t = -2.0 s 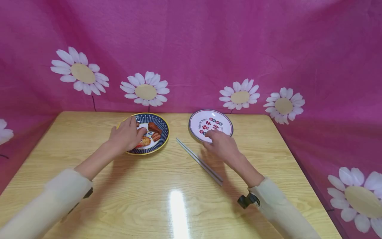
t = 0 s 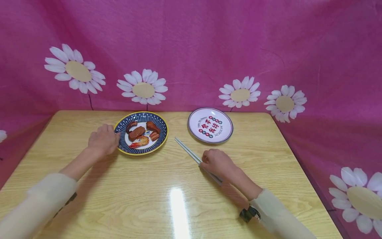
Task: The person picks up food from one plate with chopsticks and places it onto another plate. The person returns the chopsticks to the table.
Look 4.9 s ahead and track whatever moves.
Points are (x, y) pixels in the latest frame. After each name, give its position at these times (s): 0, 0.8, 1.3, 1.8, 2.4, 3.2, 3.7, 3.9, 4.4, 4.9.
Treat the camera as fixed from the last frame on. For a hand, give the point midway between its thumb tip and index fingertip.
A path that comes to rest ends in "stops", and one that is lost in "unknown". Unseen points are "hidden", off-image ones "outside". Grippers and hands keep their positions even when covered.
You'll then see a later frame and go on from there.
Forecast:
pair of pale blue chopsticks: (198, 161) (198, 161) (198, 160) (198, 160) (199, 159) (197, 155) (194, 152) (194, 150) (193, 149) (193, 147)
right hand: (204, 162) (204, 164) (204, 164) (206, 164) (206, 163) (205, 159) (199, 156) (199, 151) (195, 154) (194, 151)

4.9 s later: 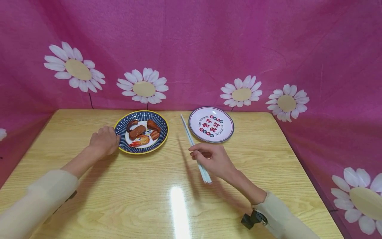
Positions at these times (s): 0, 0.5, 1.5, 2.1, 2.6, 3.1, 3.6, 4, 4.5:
pair of pale blue chopsticks: (194, 147) (193, 147) (193, 142) (185, 133) (182, 130) (178, 128) (176, 128) stops
right hand: (195, 151) (194, 150) (194, 140) (190, 131) (188, 125) (185, 123) stops

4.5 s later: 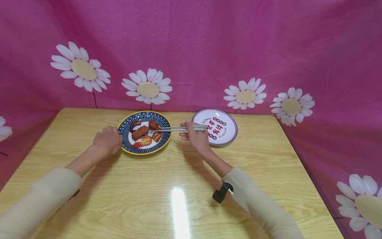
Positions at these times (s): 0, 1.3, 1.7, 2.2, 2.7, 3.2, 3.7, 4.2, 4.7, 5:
pair of pale blue chopsticks: (178, 129) (185, 128) (194, 126) (208, 126) (221, 126) (229, 129) (230, 131) (232, 132) stops
brown chicken drumstick: (155, 126) (158, 122) (166, 118) (179, 117) (192, 116) (200, 119) (202, 123) stops
right hand: (186, 122) (194, 121) (202, 120) (215, 120) (227, 120) (233, 124) (234, 126) stops

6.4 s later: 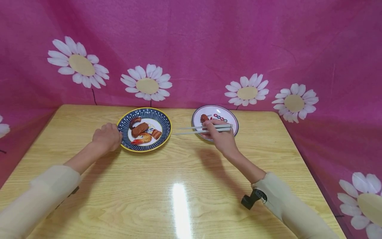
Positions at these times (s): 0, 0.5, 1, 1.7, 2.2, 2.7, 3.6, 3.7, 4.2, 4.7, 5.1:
pair of pale blue chopsticks: (204, 129) (192, 128) (184, 128) (179, 128) (176, 126) (175, 123) (177, 121) (178, 121) (182, 121) (189, 117) (199, 116)
striped pork belly chunk: (156, 134) (156, 134) (156, 134) (156, 134) (156, 134) (157, 135) (158, 132) (159, 132) (161, 129) (166, 124) (174, 122)
right hand: (206, 123) (196, 121) (190, 122) (184, 122) (178, 121) (177, 117) (180, 114) (181, 114) (185, 112) (193, 110) (202, 109)

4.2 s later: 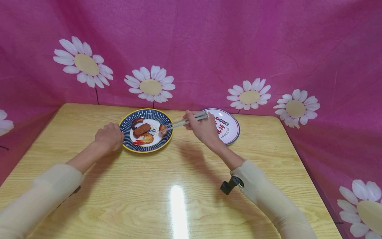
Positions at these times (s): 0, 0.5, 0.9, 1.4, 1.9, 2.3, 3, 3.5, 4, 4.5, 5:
pair of pale blue chopsticks: (184, 122) (192, 119) (201, 118) (213, 119) (222, 120) (228, 121) (232, 125) (233, 125) (232, 123) (222, 122) (206, 123)
striped pork belly chunk: (163, 130) (169, 125) (176, 124) (187, 123) (196, 124) (203, 126) (208, 131) stops
right hand: (187, 114) (196, 112) (205, 111) (215, 112) (224, 113) (230, 115) (233, 118) (233, 118) (232, 116) (222, 116) (206, 118)

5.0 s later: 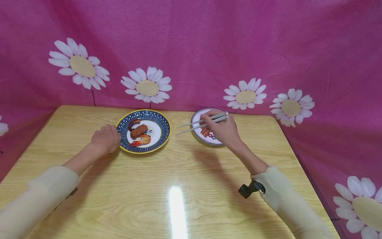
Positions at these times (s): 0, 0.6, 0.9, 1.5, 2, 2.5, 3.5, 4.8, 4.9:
pair of pale blue chopsticks: (203, 123) (183, 126) (176, 127) (169, 130) (165, 130) (164, 129) (160, 122) (180, 119) (182, 118)
orange shrimp with red tail: (142, 141) (142, 141) (142, 141) (142, 141) (142, 141) (142, 141) (146, 140) (157, 132) (158, 131)
right hand: (203, 118) (184, 120) (178, 121) (171, 125) (166, 126) (165, 124) (162, 115) (183, 110) (186, 110)

